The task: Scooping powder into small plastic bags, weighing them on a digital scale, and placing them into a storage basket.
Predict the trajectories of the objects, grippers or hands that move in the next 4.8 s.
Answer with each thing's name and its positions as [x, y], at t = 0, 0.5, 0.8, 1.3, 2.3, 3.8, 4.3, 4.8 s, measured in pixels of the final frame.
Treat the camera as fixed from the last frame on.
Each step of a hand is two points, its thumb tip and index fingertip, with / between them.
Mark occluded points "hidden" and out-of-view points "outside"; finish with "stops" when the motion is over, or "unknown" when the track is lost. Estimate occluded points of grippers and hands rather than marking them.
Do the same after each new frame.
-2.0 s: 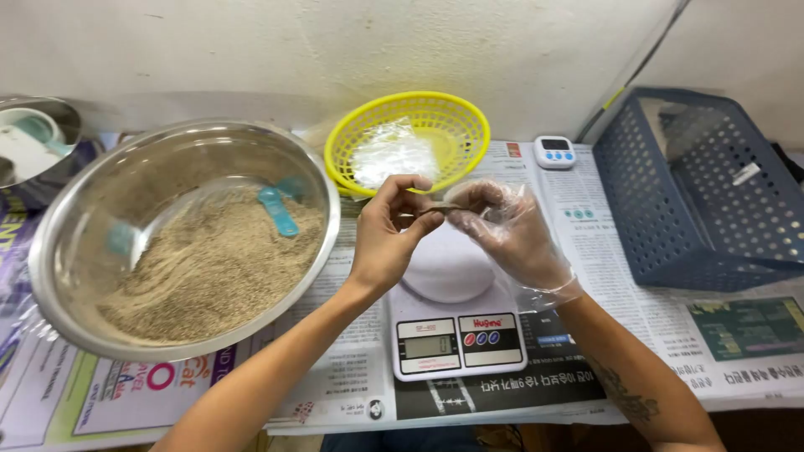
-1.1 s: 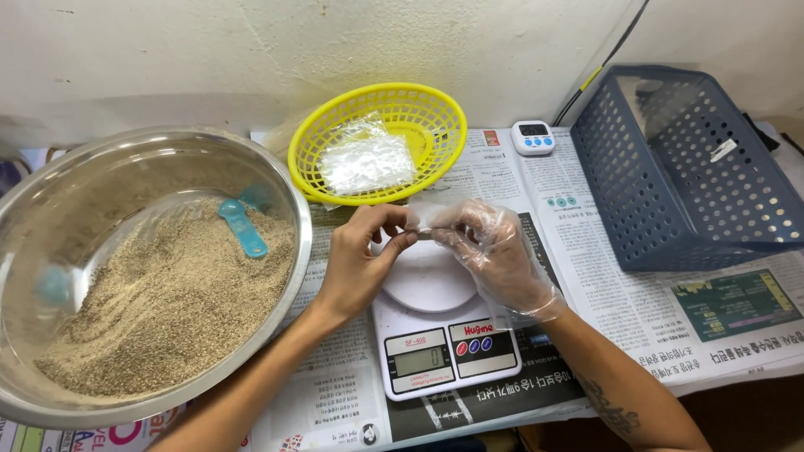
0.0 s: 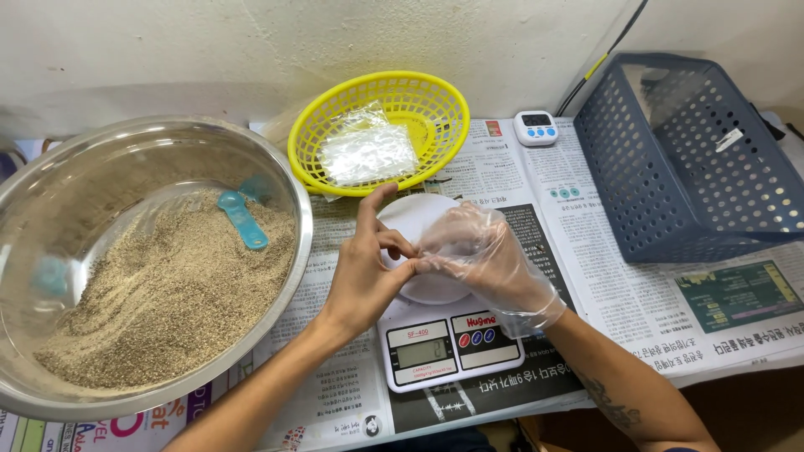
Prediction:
small clear plastic bag with powder: [421, 255] [427, 238] [422, 238] [404, 232] [416, 237] [427, 245] [423, 244] [421, 239]
left hand: [432, 262]/[398, 185] [419, 244]/[398, 188] [416, 229]/[404, 230] [387, 207]/[389, 213] [405, 226]/[401, 225] [435, 249]/[425, 240] [421, 238]/[417, 233] [420, 251]/[411, 221]
right hand: [407, 258]/[413, 245] [436, 233]/[443, 213] [430, 236]/[432, 227] [420, 240]/[425, 237] [436, 229]/[423, 227] [432, 238]/[429, 240] [431, 240]/[427, 218] [429, 253]/[424, 237]

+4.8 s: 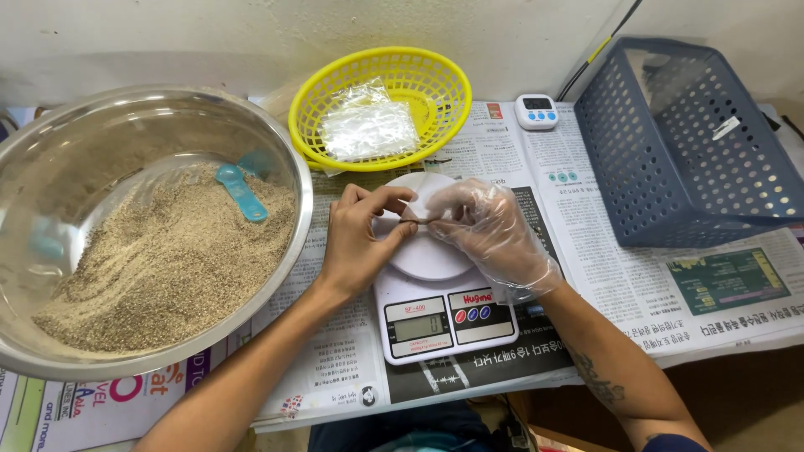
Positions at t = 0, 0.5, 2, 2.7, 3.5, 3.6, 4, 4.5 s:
left hand: [420, 226]/[413, 195] [417, 224]/[412, 202] [407, 211]/[389, 192] [402, 206]/[390, 185] [407, 208]/[390, 180] [406, 209]/[390, 180] [404, 210]/[390, 184] [403, 204]/[383, 182]
right hand: [430, 226]/[425, 209] [434, 208]/[431, 205] [491, 303]/[488, 303] [435, 180]/[434, 173] [440, 189]/[431, 187] [441, 187]/[435, 185] [435, 194]/[430, 191] [436, 194]/[432, 192]

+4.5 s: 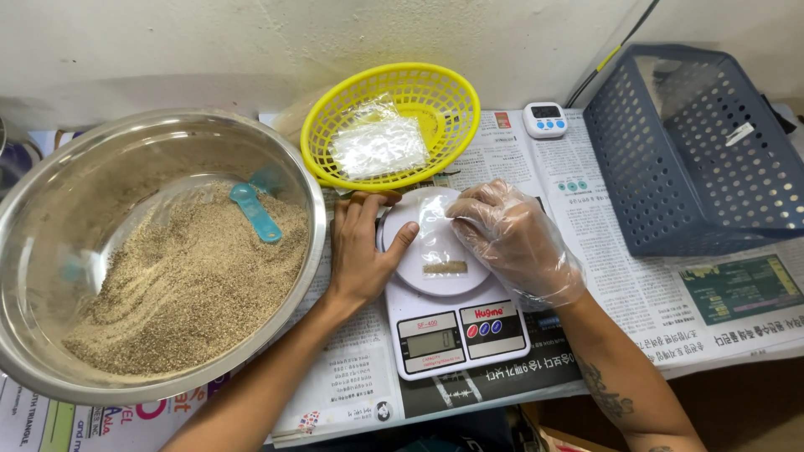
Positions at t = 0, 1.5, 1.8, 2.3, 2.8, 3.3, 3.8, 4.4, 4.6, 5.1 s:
small clear plastic bag with powder: [442, 241] [440, 242] [422, 233] [423, 246] [439, 235] [461, 240] [518, 195] [778, 106] [757, 112] [678, 111]
left hand: [417, 226]/[397, 202] [436, 232]/[395, 199] [416, 234]/[388, 208] [422, 227]/[413, 231] [430, 242]/[423, 212] [455, 247]/[446, 234] [538, 187]/[518, 185] outside outside/[788, 79] [693, 74]/[690, 73]
right hand: [450, 218]/[446, 216] [444, 224]/[451, 226] [448, 220]/[453, 224] [452, 228]/[450, 231] [450, 239]/[447, 232] [447, 252]/[448, 242] [506, 201]/[506, 198] [799, 118]/[803, 108] [791, 113]/[772, 107] [710, 123]/[716, 128]

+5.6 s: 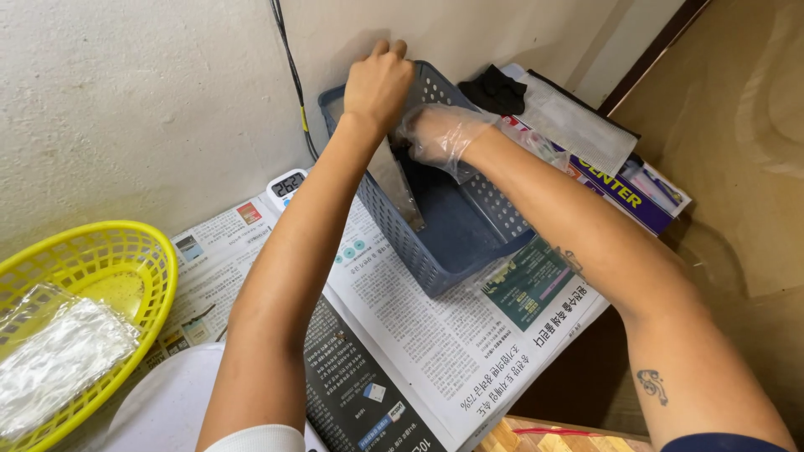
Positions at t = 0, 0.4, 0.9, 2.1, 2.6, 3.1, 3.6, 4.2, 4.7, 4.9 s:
small clear plastic bag: hidden hidden hidden hidden hidden hidden hidden [51, 381] outside outside
left hand: [386, 83]/[396, 81] [393, 82]/[396, 86] [383, 87]/[399, 82] [348, 96]/[365, 81] [189, 169]/[153, 176] outside outside outside outside outside
right hand: [413, 146]/[407, 146] [412, 153]/[398, 142] [398, 141]/[404, 127] [414, 116]/[419, 119] [376, 125]/[373, 125] [85, 308]/[56, 301] [64, 373]/[40, 358] [15, 356]/outside outside outside

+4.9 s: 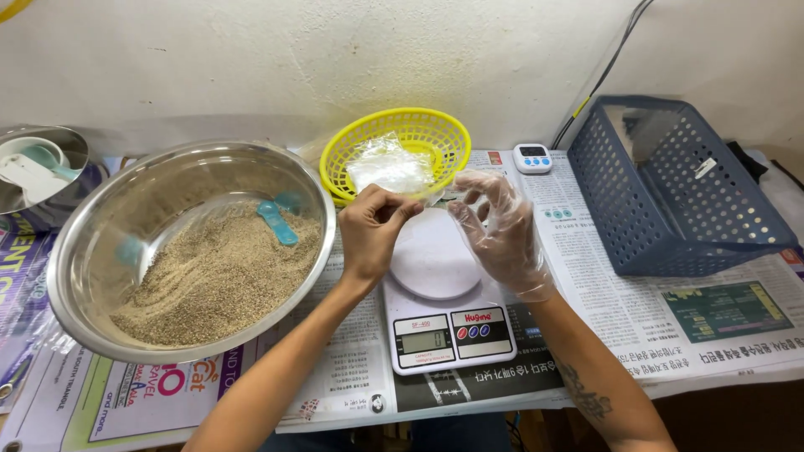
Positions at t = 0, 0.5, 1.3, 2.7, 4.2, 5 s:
small clear plastic bag: [430, 205] [424, 218] [427, 223] [426, 250] [266, 216] [190, 205]
teal plastic measuring scoop: [276, 222] [276, 222] [276, 222] [276, 222] [276, 222] [247, 225]
left hand: [424, 201]/[413, 204] [417, 217]/[408, 218] [423, 235]/[422, 216] [417, 246]/[428, 235] [253, 219]/[232, 211] [187, 200]/[172, 204]
right hand: [448, 200]/[456, 180] [425, 222]/[430, 206] [439, 221]/[439, 217] [429, 273]/[413, 250] [348, 216]/[331, 196] [269, 214]/[278, 219]

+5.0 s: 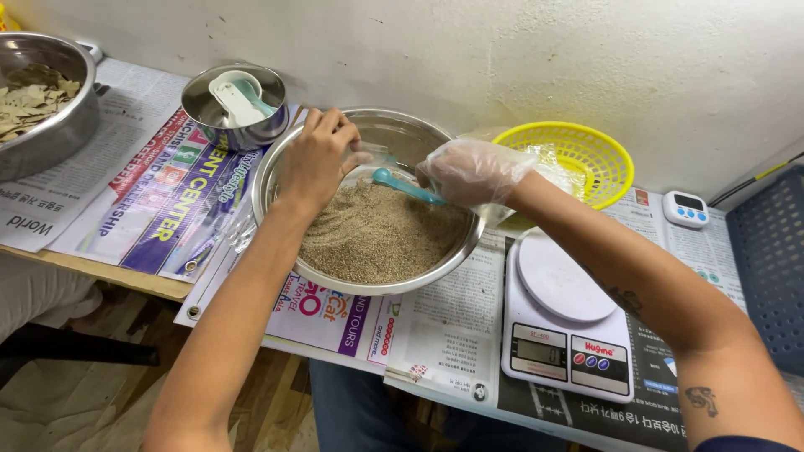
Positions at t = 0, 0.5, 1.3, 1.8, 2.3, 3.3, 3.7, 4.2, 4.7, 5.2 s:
small clear plastic bag: [367, 156] [366, 158] [363, 156] [356, 149] [367, 158] [377, 162] [372, 149] [371, 149] [358, 138] [362, 136]
teal plastic measuring scoop: [407, 187] [392, 175] [388, 165] [382, 155] [431, 187] [449, 156] [423, 127] [400, 117] [386, 93] [436, 81]
left hand: [367, 151]/[353, 151] [363, 153]/[353, 152] [365, 151]/[349, 152] [365, 148]/[344, 147] [365, 159]/[352, 154] [377, 174]/[363, 158] [381, 175]/[364, 158] [359, 110]/[390, 152] [328, 107]/[379, 141] [338, 110]/[387, 130]
right hand: [434, 182]/[437, 189] [417, 188]/[428, 185] [417, 160]/[430, 158] [399, 149]/[405, 154] [463, 182]/[438, 176] [483, 135]/[460, 139] [467, 107]/[439, 107] [442, 98]/[411, 94] [438, 85]/[404, 72] [486, 74]/[462, 66]

